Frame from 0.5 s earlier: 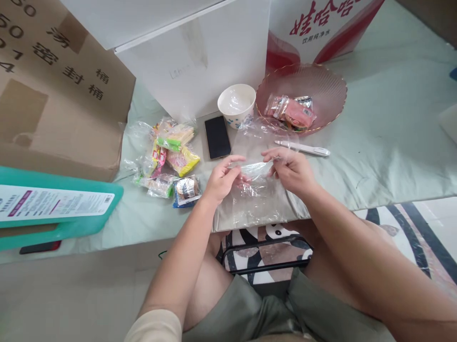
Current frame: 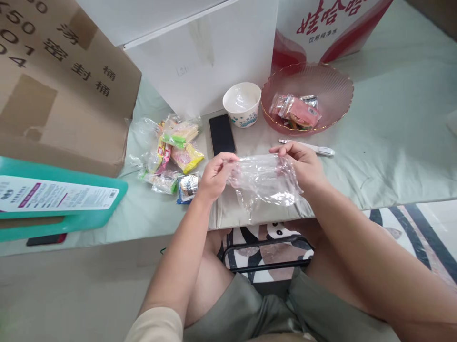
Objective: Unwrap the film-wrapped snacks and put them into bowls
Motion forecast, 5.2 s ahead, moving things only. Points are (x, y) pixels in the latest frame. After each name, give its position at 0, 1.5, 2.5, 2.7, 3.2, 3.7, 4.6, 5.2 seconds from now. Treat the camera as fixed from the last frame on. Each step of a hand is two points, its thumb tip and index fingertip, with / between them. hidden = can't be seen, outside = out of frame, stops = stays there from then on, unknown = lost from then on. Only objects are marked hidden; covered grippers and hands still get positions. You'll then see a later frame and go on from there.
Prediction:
clear plastic film sheet: (263, 181) (252, 160) (245, 171) (249, 180) (258, 177) (254, 171) (248, 80) hidden
left hand: (238, 163)/(237, 163) (244, 176)/(241, 170) (231, 174)/(232, 158) (233, 177)/(239, 161) (259, 178)/(261, 160) (258, 171)/(257, 162) (242, 99)/(243, 94) (240, 117)/(242, 112)
right hand: (273, 156)/(281, 158) (259, 160)/(263, 164) (257, 179)/(258, 172) (258, 178)/(258, 167) (258, 181)/(256, 182) (257, 174)/(259, 158) (255, 147)/(253, 146) (255, 143)/(254, 146)

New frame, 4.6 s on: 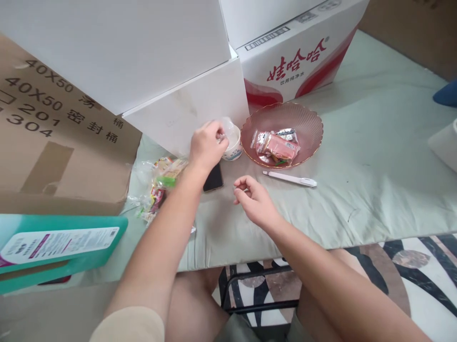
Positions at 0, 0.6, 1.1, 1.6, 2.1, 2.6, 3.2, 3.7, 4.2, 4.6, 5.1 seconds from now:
white paper bowl with blue print: (231, 143) (231, 143) (224, 139) (210, 120) (379, 100) (382, 42) (351, 54) stops
left hand: (223, 144)/(222, 142) (229, 152)/(230, 147) (229, 142)/(225, 144) (213, 138)/(209, 145) (374, 108)/(363, 115) (385, 74)/(393, 61) (241, 186)/(240, 182) (254, 207)/(254, 215) (256, 204)/(257, 213) (204, 206)/(207, 215) (133, 210)/(133, 221)
right hand: (234, 191)/(234, 188) (235, 187)/(234, 189) (240, 190)/(239, 192) (254, 171)/(251, 177) (404, 120)/(364, 134) (402, 118)/(364, 132) (303, 158)/(292, 168) (364, 92)/(364, 104) (338, 85)/(347, 86) (261, 129)/(251, 129) (160, 189)/(161, 182)

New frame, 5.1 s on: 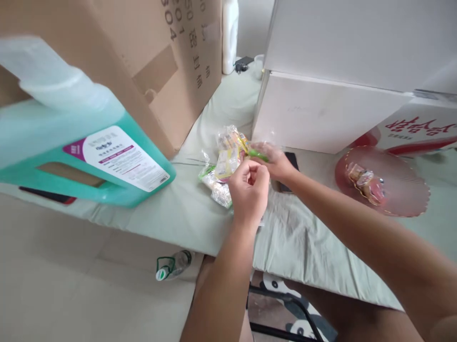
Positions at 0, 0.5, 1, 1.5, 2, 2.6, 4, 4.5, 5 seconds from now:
green-edged cracker packet: (256, 152) (286, 179) (324, 213) (334, 212) (311, 198) (317, 198) (326, 196) (316, 179) (326, 204)
clear plastic film sheet: (260, 149) (289, 176) (326, 211) (336, 211) (312, 199) (319, 198) (333, 197) (321, 180) (333, 205)
white utility knife: (376, 215) (376, 215) (376, 215) (376, 215) (359, 207) (374, 216) (343, 211) (331, 215) (348, 209)
left hand: (260, 170)/(258, 181) (292, 170)/(288, 178) (321, 201)/(324, 198) (339, 227)/(339, 215) (311, 199)/(312, 197) (315, 205)/(316, 187) (333, 210)/(327, 200) (328, 186)/(300, 177) (330, 210)/(319, 202)

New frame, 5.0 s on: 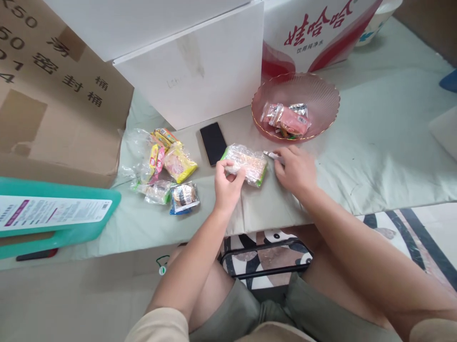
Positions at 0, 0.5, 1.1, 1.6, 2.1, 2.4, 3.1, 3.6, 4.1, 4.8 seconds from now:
green-edged cracker packet: (245, 164) (248, 171) (248, 178) (248, 180) (248, 180) (248, 180) (257, 180) (265, 171) (311, 95) (312, 94)
clear plastic film sheet: (245, 164) (248, 170) (258, 177) (246, 190) (249, 204) (249, 204) (251, 201) (253, 194) (263, 193) (249, 195)
white utility knife: (276, 157) (283, 164) stops
left hand: (243, 169)/(233, 167) (244, 174)/(229, 154) (209, 177)/(208, 170) (220, 181)/(222, 184) (225, 220)/(215, 231) (223, 194)/(225, 182) (225, 191)/(231, 175) (212, 164)/(212, 167) (217, 167)/(216, 168) (202, 164)/(207, 169)
right hand: (278, 161)/(272, 156) (273, 175)/(264, 174) (313, 158)/(303, 163) (270, 190)/(267, 194) (276, 203)/(275, 201) (268, 182)/(262, 163) (261, 194)/(254, 171) (266, 190)/(261, 162) (299, 120)/(323, 88) (290, 159)/(289, 159)

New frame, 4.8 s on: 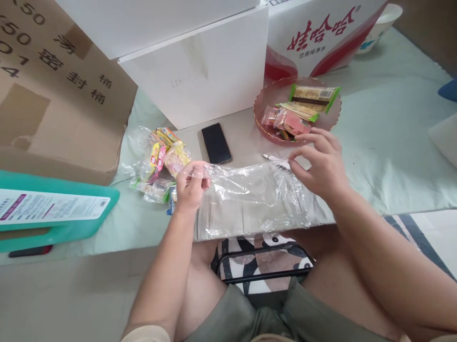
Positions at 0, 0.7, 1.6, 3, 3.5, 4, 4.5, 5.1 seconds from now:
clear plastic film sheet: (250, 197) (244, 195) (261, 189) (249, 192) (252, 181) (250, 181) (255, 181) (254, 175)
left hand: (203, 164)/(208, 169) (207, 169)/(194, 165) (211, 171)/(203, 171) (208, 165)/(203, 153) (244, 174)/(239, 172) (238, 171)/(231, 176) (243, 176)/(231, 158) (240, 181)/(234, 181)
right hand: (291, 162)/(291, 161) (277, 183)/(282, 160) unknown

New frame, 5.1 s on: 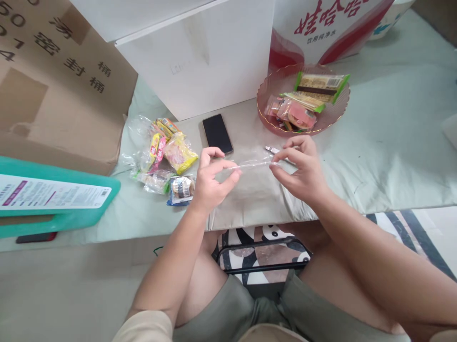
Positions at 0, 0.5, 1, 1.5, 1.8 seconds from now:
left hand: (240, 172)/(234, 171) (237, 160)/(240, 160) (243, 172)/(241, 164) (236, 164)/(235, 167) (239, 176)/(237, 163)
right hand: (272, 164)/(274, 164) (265, 166)/(273, 169) (265, 169)/(267, 162) (274, 163)/(272, 172) (277, 158)/(284, 144)

